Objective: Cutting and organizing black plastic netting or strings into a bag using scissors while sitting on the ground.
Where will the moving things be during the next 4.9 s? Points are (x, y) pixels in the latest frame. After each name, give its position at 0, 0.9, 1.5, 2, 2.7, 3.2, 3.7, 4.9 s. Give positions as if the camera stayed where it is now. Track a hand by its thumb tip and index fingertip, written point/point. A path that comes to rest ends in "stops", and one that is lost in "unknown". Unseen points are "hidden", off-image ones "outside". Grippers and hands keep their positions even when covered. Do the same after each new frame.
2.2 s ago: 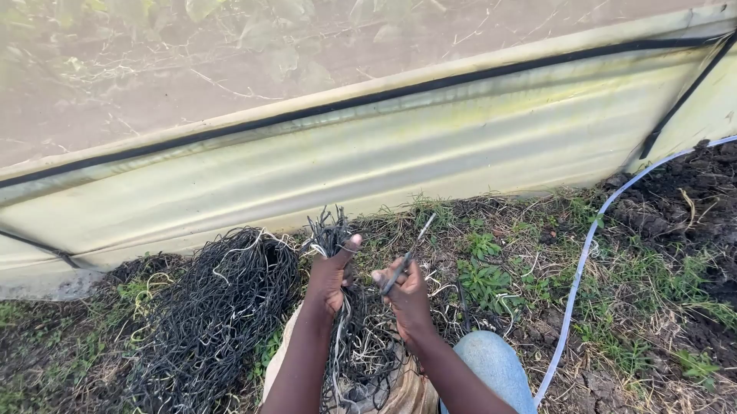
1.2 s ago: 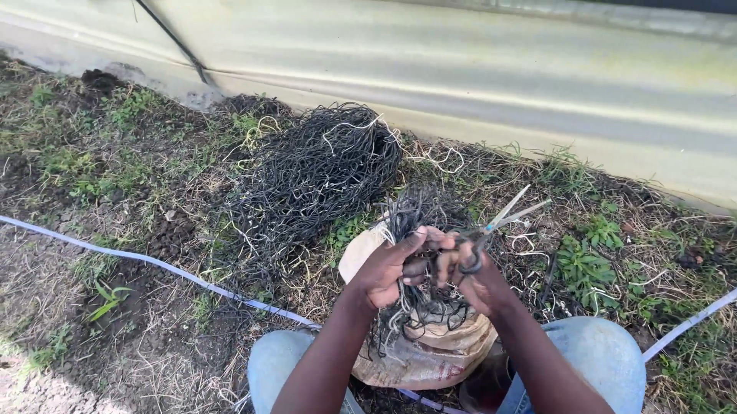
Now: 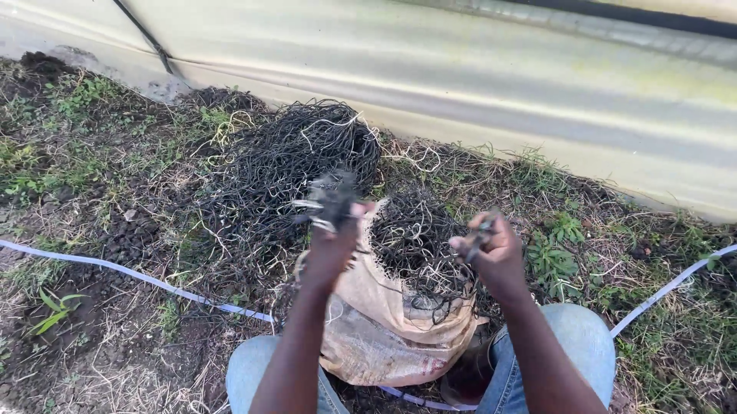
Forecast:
scissors with dark handles: (483, 233) (444, 240) (497, 192) (494, 194) (491, 198) (426, 214) (411, 239) (412, 242)
bundle of black and white strings: (333, 219) (200, 329) (28, 351) outside (328, 243) (362, 251) (369, 245) (372, 246)
left hand: (358, 204)/(362, 205) (99, 382)/(101, 372) (27, 324)/(49, 316) outside (318, 215)/(330, 220) (368, 228)/(378, 238) (367, 228)/(378, 235) (379, 238)/(393, 247)
right hand: (456, 242)/(474, 226) (438, 251)/(440, 235) (493, 220)/(502, 197) unknown

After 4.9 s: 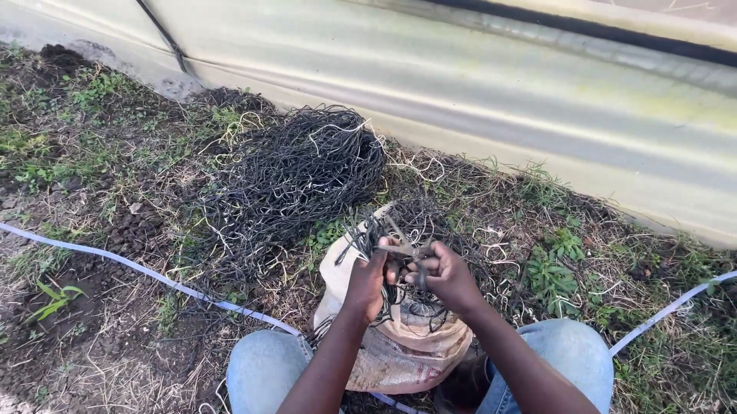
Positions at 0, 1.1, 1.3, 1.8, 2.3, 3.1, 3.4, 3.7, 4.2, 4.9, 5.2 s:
scissors with dark handles: (413, 253) (496, 229) (462, 274) (485, 271) (521, 274) (590, 264) (567, 264) (451, 288) (637, 215) (433, 238) (432, 248)
bundle of black and white strings: (374, 255) (381, 245) (388, 241) (433, 250) (446, 275) (293, 252) (303, 249) (395, 272) (332, 262) (341, 258) (343, 258)
left hand: (381, 247)/(394, 257) (410, 245)/(396, 244) (415, 238)/(405, 254) (465, 248)/(449, 259) (479, 277)/(453, 284) (259, 223)/(280, 233) (288, 222)/(304, 236) (400, 246)/(408, 265) (331, 229)/(340, 229) (349, 230)/(359, 232) (352, 230)/(364, 235)
right hand: (411, 276)/(419, 251) (463, 246)/(476, 238) (444, 298)/(440, 292) (468, 291)/(466, 304) (492, 276)/(511, 270) (562, 272)/(541, 258) (536, 266)/(531, 257) (429, 307)/(443, 279) (600, 233)/(621, 229) (456, 254)/(457, 240) (453, 255)/(451, 250)

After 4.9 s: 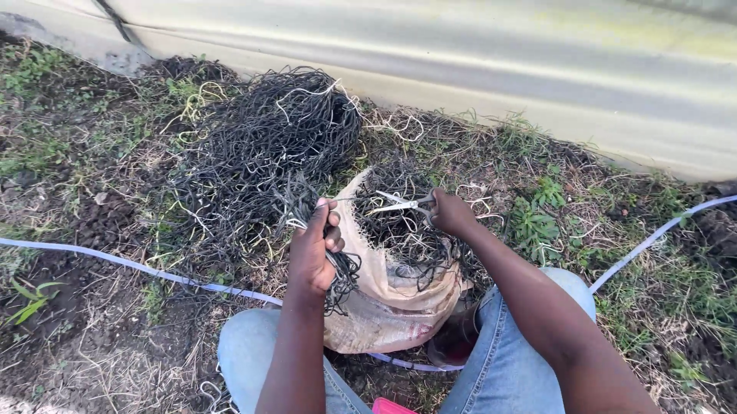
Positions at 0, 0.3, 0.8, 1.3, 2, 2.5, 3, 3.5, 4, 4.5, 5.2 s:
scissors with dark handles: (412, 205) (413, 215) (409, 193) (432, 187) (663, 150) (399, 208) (411, 202) (604, 146) (658, 156) (400, 272) (587, 145)
bundle of black and white strings: (317, 233) (319, 234) (332, 228) (338, 227) (192, 251) (343, 225) (376, 240) (313, 231) (281, 242) (361, 241) (192, 264)
left hand: (322, 204)/(333, 205) (326, 204)/(339, 207) (347, 208)/(360, 216) (338, 208)/(349, 211) (172, 225)/(173, 222) (357, 224)/(364, 235) (388, 238)/(399, 250) (323, 212)/(323, 211) (293, 221)/(299, 228) (373, 226)/(391, 227) (158, 241)/(176, 242)
right hand: (436, 218)/(436, 205) (434, 220)/(431, 214) (422, 222)/(423, 199) (417, 216)/(426, 193) (620, 145)/(639, 151) (390, 222)/(401, 203) (393, 220)/(409, 197) (568, 150)/(585, 149) (610, 148)/(634, 149) (410, 310)/(394, 289) (548, 162)/(540, 157)

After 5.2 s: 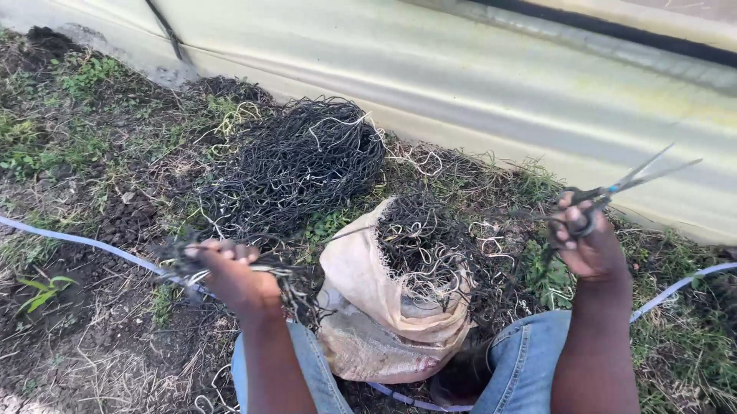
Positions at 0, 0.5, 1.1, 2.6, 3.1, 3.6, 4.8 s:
scissors with dark handles: (610, 191) (429, 230) (495, 201) hidden (511, 207) (418, 231) (582, 186)
bundle of black and white strings: (225, 267) (339, 241) (330, 246) outside (355, 250) (381, 249) (363, 234)
left hand: (196, 242)/(213, 243) (354, 220)/(336, 219) (315, 216)/(332, 235) outside (346, 210)/(357, 238) (379, 223)/(389, 250) (382, 225)/(376, 228)
right hand: (572, 203)/(563, 198) (414, 245)/(432, 235) (470, 220)/(473, 219) unknown

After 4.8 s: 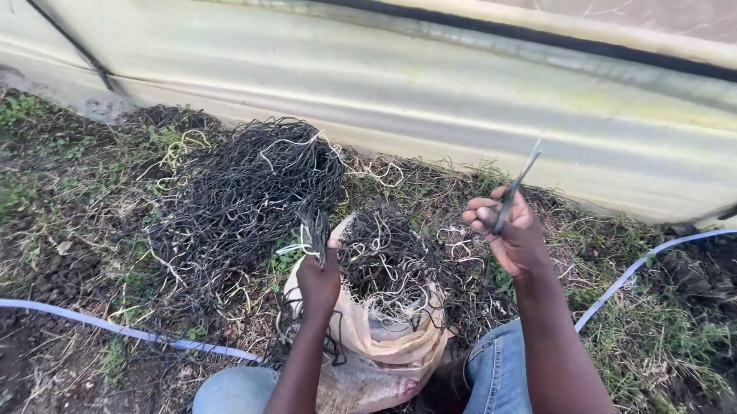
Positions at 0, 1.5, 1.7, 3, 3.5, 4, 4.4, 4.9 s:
scissors with dark handles: (514, 190) (413, 227) (416, 226) (432, 141) (612, 135) outside (529, 135) (322, 221)
bundle of black and white strings: (316, 259) (153, 278) (330, 273) hidden hidden hidden outside (300, 247)
left hand: (333, 248)/(329, 251) (153, 260)/(163, 245) (353, 266)/(352, 263) unknown
right hand: (485, 212)/(492, 195) (415, 249)/(420, 227) (398, 239)/(412, 216) (417, 154)/(431, 143) outside (726, 142)/(733, 132) (555, 146)/(561, 124) (344, 219)/(349, 200)

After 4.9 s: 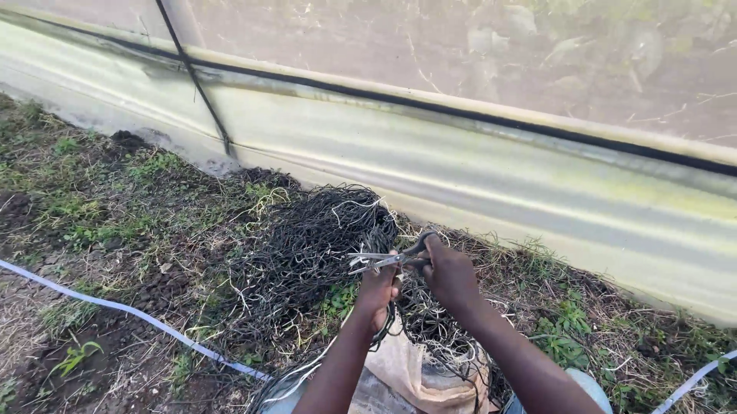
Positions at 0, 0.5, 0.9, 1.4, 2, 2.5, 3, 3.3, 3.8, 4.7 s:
scissors with dark handles: (400, 258) (443, 251) (445, 265) (428, 314) (429, 322) (466, 303) (491, 309) (554, 292) (497, 305) (492, 292)
bundle of black and white strings: (379, 276) (389, 284) (384, 286) (378, 284) (407, 303) (414, 303) (427, 313) (430, 323) (416, 304) (289, 270)
left hand: (391, 252)/(403, 270) (418, 278)/(415, 283) (411, 275)/(405, 273) (408, 278)/(378, 270) (411, 279)/(422, 291) (428, 293)/(438, 316) (451, 305)/(453, 327) (458, 335)/(437, 342) (431, 307)/(432, 323) (281, 248)/(287, 242)
right hand: (418, 259)/(425, 244) (451, 265)/(461, 250) (439, 286)/(457, 271) (438, 336)/(428, 361) (435, 351)/(433, 379) (488, 322)/(469, 357) (457, 317)/(480, 302) (510, 297)/(534, 292) (467, 310)/(488, 298) (492, 305)/(495, 286)

